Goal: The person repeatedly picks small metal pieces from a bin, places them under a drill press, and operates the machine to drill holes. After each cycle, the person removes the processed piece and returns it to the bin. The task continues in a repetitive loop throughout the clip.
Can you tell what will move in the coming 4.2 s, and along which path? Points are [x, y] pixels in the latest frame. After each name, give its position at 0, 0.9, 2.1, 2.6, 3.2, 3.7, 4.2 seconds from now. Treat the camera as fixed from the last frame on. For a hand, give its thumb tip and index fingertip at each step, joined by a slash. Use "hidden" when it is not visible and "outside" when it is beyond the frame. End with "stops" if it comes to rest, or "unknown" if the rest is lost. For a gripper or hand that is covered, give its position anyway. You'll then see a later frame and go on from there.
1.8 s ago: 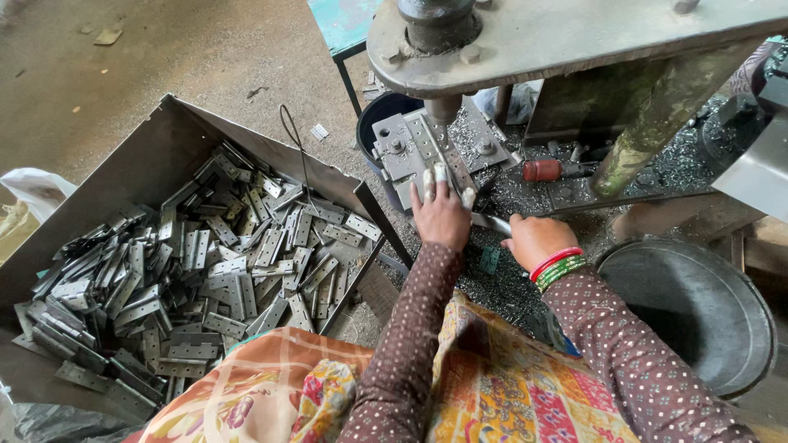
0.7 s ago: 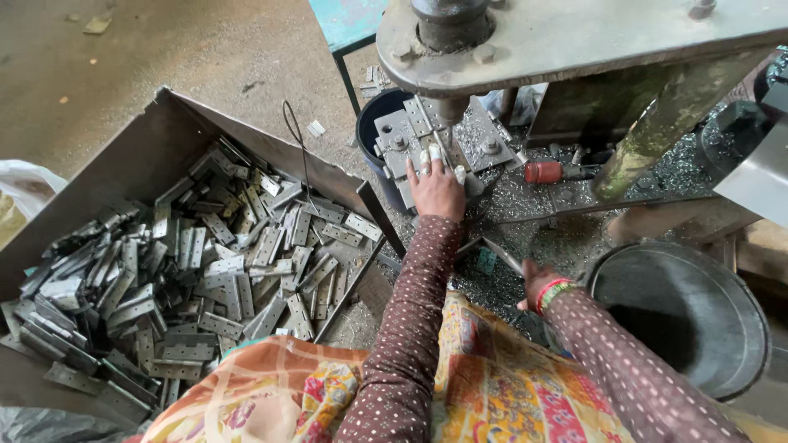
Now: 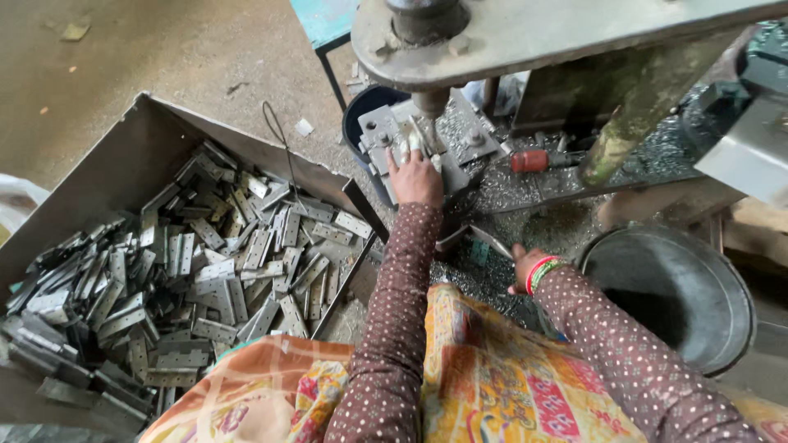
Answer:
metal lever handle: [492, 242] [490, 233] [487, 217] [485, 215] [487, 226] [488, 234] [489, 246]
steel hinge: [417, 138] [421, 140] [437, 164] [422, 167] [433, 162] [431, 161] [425, 149]
left hand: [431, 174]/[431, 179] [431, 173]/[429, 176] [433, 184]/[431, 174] [411, 189]/[396, 171] [442, 189]/[435, 184] [440, 190]/[437, 190] [434, 175]/[429, 165]
right hand: [513, 298]/[525, 261] [508, 276]/[521, 246] [500, 205]/[518, 200] [495, 208]/[511, 210] [508, 249]/[519, 241] [512, 261]/[521, 246] [514, 279]/[519, 248]

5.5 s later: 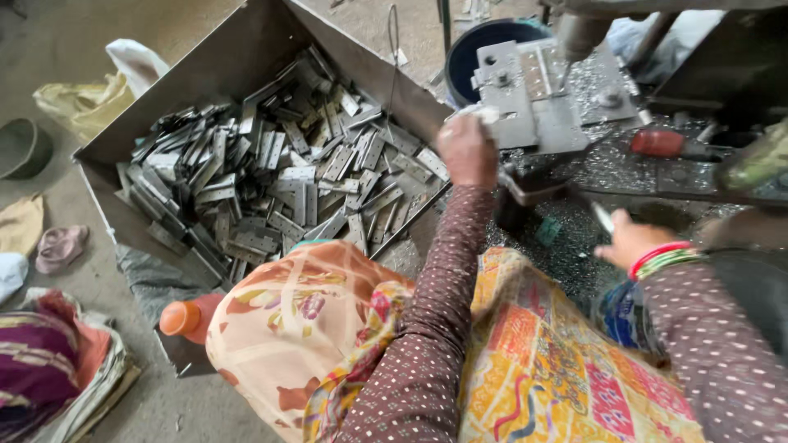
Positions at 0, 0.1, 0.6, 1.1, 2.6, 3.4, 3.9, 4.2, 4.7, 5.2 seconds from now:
metal lever handle: [601, 217] [593, 191] [591, 188] [587, 183] [578, 230] [583, 223] [582, 221] [583, 197] [580, 213] [579, 223]
steel hinge: hidden hidden [384, 175] [412, 84] [551, 115] [550, 98] [540, 81] [544, 83] [541, 78] [532, 66]
left hand: [491, 124]/[473, 117] [434, 139]/[413, 145] [391, 175]/[387, 172] [429, 82]/[431, 75] [566, 143]/[545, 118] [551, 128]/[543, 126] [542, 121]/[538, 114] [545, 121]/[540, 118] [537, 122]/[538, 116] [541, 102]/[537, 103]
right hand: [596, 251]/[619, 226] [605, 221]/[628, 206] [597, 208]/[623, 200] [595, 208]/[621, 201] [584, 275]/[602, 251] [591, 268]/[614, 237] [595, 276]/[615, 239] [598, 238]/[622, 214] [602, 260]/[617, 234] [590, 277]/[610, 235]

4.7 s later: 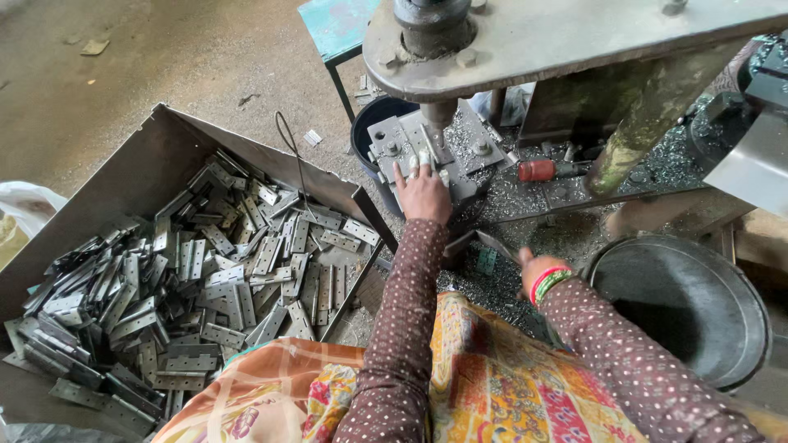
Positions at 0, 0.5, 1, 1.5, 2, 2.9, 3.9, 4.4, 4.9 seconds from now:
metal lever handle: [497, 246] [500, 254] [496, 219] [495, 222] [494, 224] [503, 254] [506, 257] [506, 253] [503, 231]
steel hinge: [427, 145] [418, 137] [463, 177] [445, 161] [438, 184] [444, 173] [436, 150] [432, 134] [428, 136]
left hand: [435, 181]/[435, 175] [433, 164]/[432, 164] [460, 206]/[458, 183] [453, 174]/[451, 154] [456, 206]/[431, 187] [453, 199]/[448, 195] [446, 178]/[443, 181] [442, 169]/[439, 163] [331, 234]/[297, 235]
right hand: [527, 283]/[533, 257] [523, 301]/[528, 259] [508, 209]/[525, 201] [508, 211]/[526, 197] [503, 212]/[522, 199] [526, 290]/[534, 265] [524, 298]/[531, 254] [532, 290]/[538, 269] [516, 248]/[533, 231]

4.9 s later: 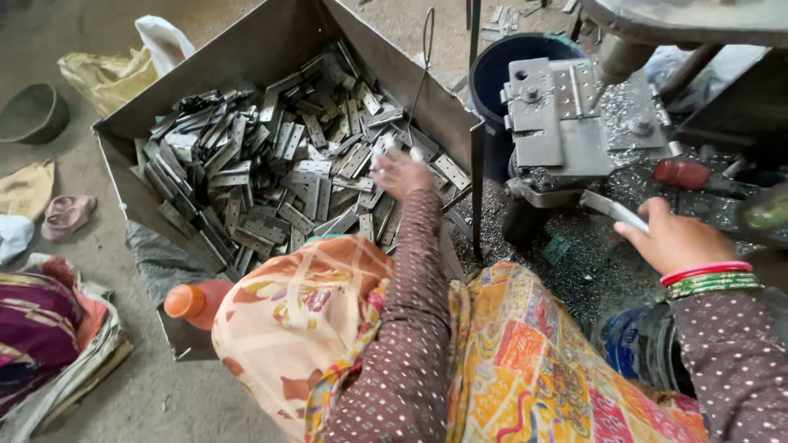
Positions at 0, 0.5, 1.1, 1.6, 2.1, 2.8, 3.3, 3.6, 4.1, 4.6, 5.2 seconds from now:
metal lever handle: [614, 212] [612, 204] [615, 210] [608, 207] [605, 217] [603, 209] [600, 235] [603, 235] [606, 218] [612, 211] [618, 198]
steel hinge: hidden [395, 138] [578, 142] [582, 117] [581, 122] [579, 110] [575, 107] [574, 85] [573, 73] [577, 101] [595, 106]
left hand: [418, 156]/[385, 147] [397, 156]/[387, 139] [587, 182]/[574, 160] [583, 147]/[575, 138] [576, 159]/[567, 165] [578, 149]/[574, 147] [573, 149]/[568, 150] [571, 127]/[566, 134] [573, 115]/[566, 125] [584, 140]/[567, 146] [582, 131]/[585, 124]
right hand: [624, 234]/[652, 223] [617, 227]/[644, 222] [616, 232]/[643, 224] [626, 238]/[644, 234] [626, 251]/[642, 246] [615, 258]/[640, 233] [613, 286]/[630, 255] [606, 287]/[629, 261] [618, 271]/[639, 244] [618, 232]/[642, 225] [644, 193]/[679, 181]

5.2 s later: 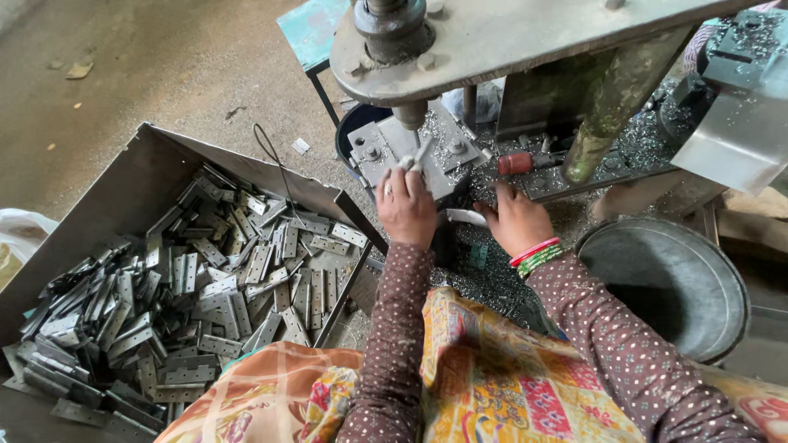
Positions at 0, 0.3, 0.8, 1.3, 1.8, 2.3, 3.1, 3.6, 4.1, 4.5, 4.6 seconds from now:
metal lever handle: [467, 217] [469, 218] [471, 221] [486, 249] [484, 248] [487, 254] [494, 243] [481, 224] stops
steel hinge: [417, 158] [427, 176] [418, 170] [419, 171] [413, 158] [407, 152] [398, 138] stops
left hand: [416, 179]/[415, 174] [426, 195]/[415, 174] [431, 189]/[423, 187] [432, 191]/[425, 193] [427, 190]/[425, 200] [420, 185]/[419, 186] [412, 177]/[408, 170] [296, 289]/[256, 294] [315, 279]/[299, 271] [322, 275]/[310, 265] [318, 277]/[308, 269]
right hand: [480, 206]/[499, 188] [482, 208]/[496, 200] [482, 234]/[502, 226] [505, 271]/[523, 256] [508, 264]/[514, 253] [511, 275]/[515, 258] [515, 285]/[521, 247] [493, 243]/[512, 230] [495, 242]/[513, 230] [491, 243]/[508, 231] [490, 244]/[506, 231]

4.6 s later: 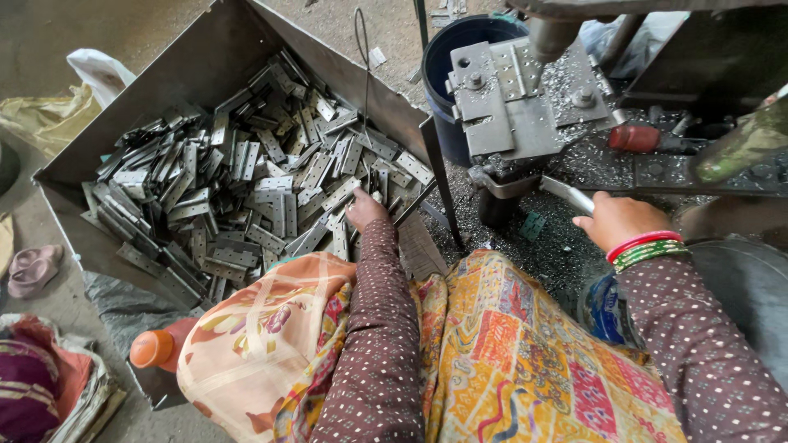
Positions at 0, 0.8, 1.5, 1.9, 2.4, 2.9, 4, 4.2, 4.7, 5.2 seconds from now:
metal lever handle: [568, 194] [568, 198] [565, 199] [563, 218] [559, 229] [565, 223] [562, 197] [571, 190] stops
steel hinge: [376, 187] [499, 120] [523, 117] [527, 98] [522, 102] [514, 96] [523, 107] [541, 143] [513, 133] [501, 130]
left hand: [367, 205]/[359, 194] [510, 149]/[484, 122] [523, 151]/[520, 147] [531, 147]/[522, 138] [524, 132]/[523, 115] [518, 129]/[513, 126] [534, 149]/[520, 147] [526, 174]/[528, 143] [504, 139]/[500, 129] [491, 149]/[481, 119]
right hand: [577, 221]/[601, 212] [578, 222]/[600, 213] [580, 224]/[597, 215] [579, 266]/[584, 255] [573, 265]/[590, 255] [580, 272]/[597, 237] [578, 209]/[603, 194] [587, 183]/[615, 169] [597, 178]/[624, 163] [596, 179]/[624, 166]

